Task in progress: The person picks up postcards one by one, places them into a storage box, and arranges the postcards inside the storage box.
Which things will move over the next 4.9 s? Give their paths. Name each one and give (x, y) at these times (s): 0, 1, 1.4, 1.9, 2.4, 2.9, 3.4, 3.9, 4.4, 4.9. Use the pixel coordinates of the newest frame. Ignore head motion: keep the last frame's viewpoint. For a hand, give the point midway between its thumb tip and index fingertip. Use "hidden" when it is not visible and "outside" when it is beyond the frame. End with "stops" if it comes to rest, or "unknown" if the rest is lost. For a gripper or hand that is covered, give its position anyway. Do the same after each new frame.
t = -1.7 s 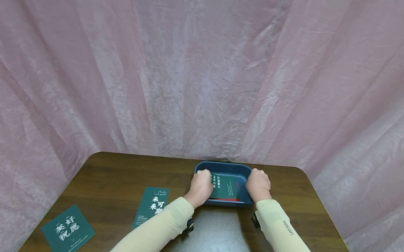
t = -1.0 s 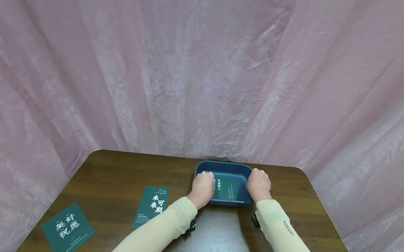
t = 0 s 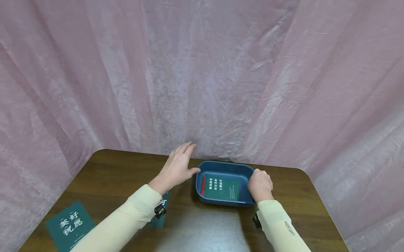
green postcard reading 未来可期: (158, 212) (153, 207) (154, 207) (154, 206) (154, 205) (152, 202) (153, 190) (159, 174) (170, 155) (186, 151)

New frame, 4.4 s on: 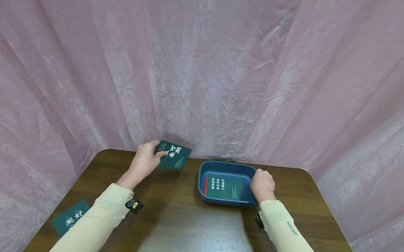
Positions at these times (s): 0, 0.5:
green postcard reading 未来可期: (172, 155) (188, 151)
left hand: (164, 150) (178, 148)

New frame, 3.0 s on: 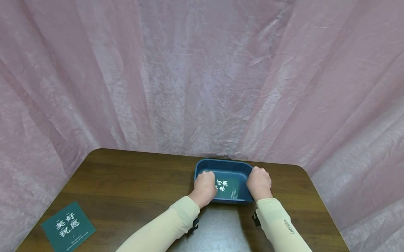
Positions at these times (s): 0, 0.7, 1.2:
left hand: (211, 185) (209, 182) (161, 175)

